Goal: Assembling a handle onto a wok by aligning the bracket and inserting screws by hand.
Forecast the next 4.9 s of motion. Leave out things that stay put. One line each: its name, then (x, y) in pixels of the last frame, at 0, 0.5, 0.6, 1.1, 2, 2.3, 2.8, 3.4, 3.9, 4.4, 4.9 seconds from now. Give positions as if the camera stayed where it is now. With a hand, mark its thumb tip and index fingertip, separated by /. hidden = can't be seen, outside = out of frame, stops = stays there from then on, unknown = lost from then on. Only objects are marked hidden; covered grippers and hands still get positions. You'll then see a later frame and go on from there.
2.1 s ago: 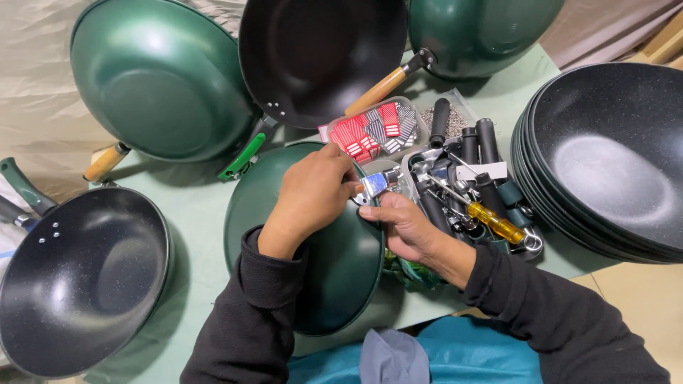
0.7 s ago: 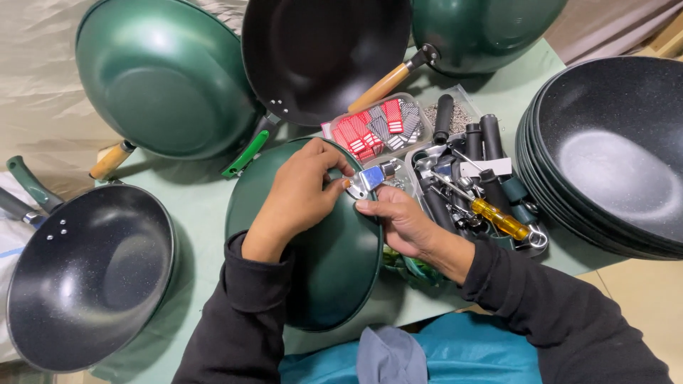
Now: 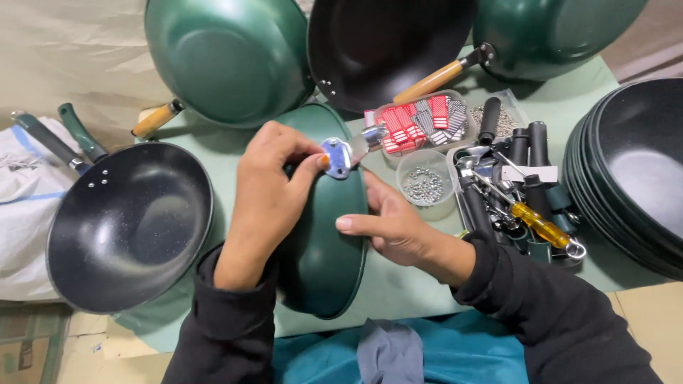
green wok with black interior: (315, 211) (268, 210) (276, 203) (297, 205) stops
chrome handle bracket: (350, 149) (199, 265) (202, 277) (228, 290) (225, 277) stops
left hand: (326, 155)/(321, 156) (216, 252)/(213, 264) (228, 259)/(220, 264) (250, 277)/(246, 277) (251, 274)/(243, 262) (246, 271)/(240, 263) (246, 269)/(242, 261) (247, 271)/(245, 264) (246, 288)/(257, 287) (263, 293)/(274, 288) (262, 299)/(273, 292)
right hand: (337, 225)/(330, 178) (280, 287)/(212, 255) (277, 286)/(226, 255) (286, 293)/(253, 265) (394, 153)/(397, 156) (423, 178)/(413, 179) (414, 176)/(413, 177) (425, 181)/(423, 184) (421, 166)/(422, 163) (278, 313)/(261, 308) (252, 307)/(257, 313)

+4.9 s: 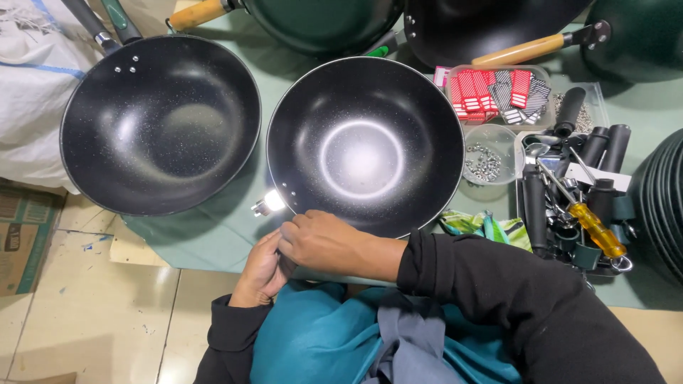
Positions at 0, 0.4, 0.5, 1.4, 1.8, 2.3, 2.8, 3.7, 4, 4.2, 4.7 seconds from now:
left hand: (284, 234)/(295, 230) (292, 229)/(296, 217) (294, 228)/(296, 220) (291, 217)/(280, 213) (299, 209)/(287, 203) stops
right hand: (296, 239)/(298, 246) (300, 203)/(300, 197) (305, 197)/(305, 193) (302, 206)/(301, 203) (305, 231)/(301, 203) stops

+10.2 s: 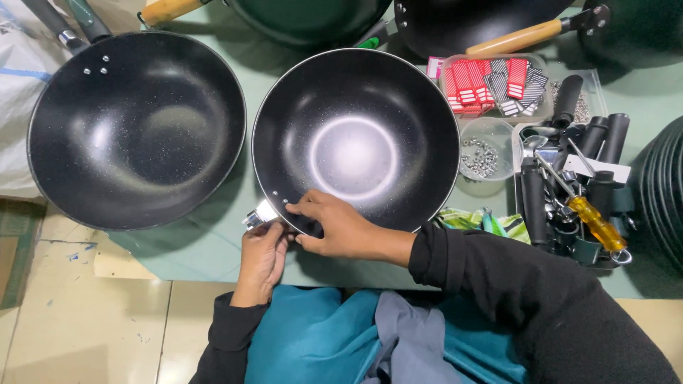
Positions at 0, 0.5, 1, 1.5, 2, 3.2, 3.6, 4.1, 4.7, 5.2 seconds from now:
right hand: (300, 238)/(292, 209) (299, 237)/(291, 209) (300, 237)/(290, 208) (299, 238)/(290, 208) (300, 238)/(290, 208) (300, 238)/(291, 207) (300, 238)/(290, 208) (300, 238)/(291, 210) (299, 238)/(290, 207) (295, 210)/(289, 205)

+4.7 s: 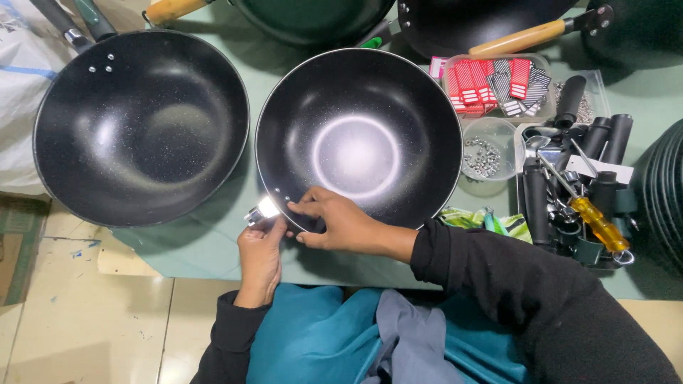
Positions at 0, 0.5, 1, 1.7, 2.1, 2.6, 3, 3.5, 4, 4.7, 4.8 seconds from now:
right hand: (300, 236)/(292, 206) (297, 209)/(291, 204) (292, 207)/(292, 203) (294, 207)/(295, 206) (293, 207)/(297, 204) (294, 206)/(297, 206) (292, 207)/(297, 206) (298, 210)/(295, 207) (296, 209)/(296, 206) (307, 218)/(302, 211) (302, 222)/(300, 215)

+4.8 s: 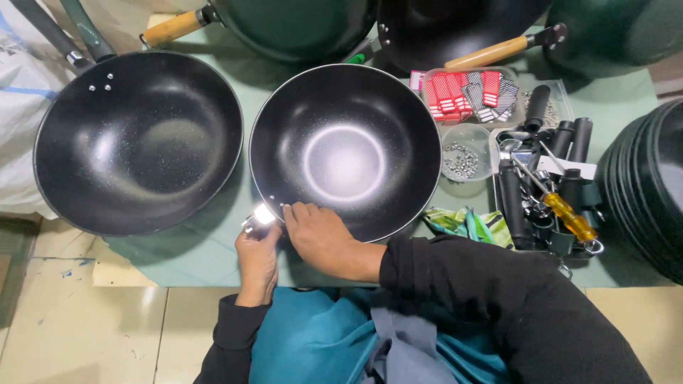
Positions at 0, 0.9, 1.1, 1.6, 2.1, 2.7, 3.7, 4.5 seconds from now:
green wok with black interior: (345, 155) (356, 151) (386, 127) (584, 48) (418, 127) (410, 136) (418, 139) (416, 140)
chrome handle bracket: (258, 219) (266, 187) (284, 146) outside (525, 56) (498, 82) (507, 82) (511, 86)
left hand: (285, 221)/(273, 212) (293, 198)/(284, 200) (315, 165)/(306, 162) (606, 55)/(611, 60) (492, 89)/(496, 85) (479, 90)/(484, 93) (487, 98)/(486, 96) (487, 96)/(488, 98)
right hand: (296, 223)/(294, 218) (325, 230)/(302, 193) (338, 187)/(325, 164) (566, 129)/(539, 88) (478, 112)/(461, 101) (472, 122)/(462, 121) (478, 121)/(470, 121) (473, 126)/(463, 124)

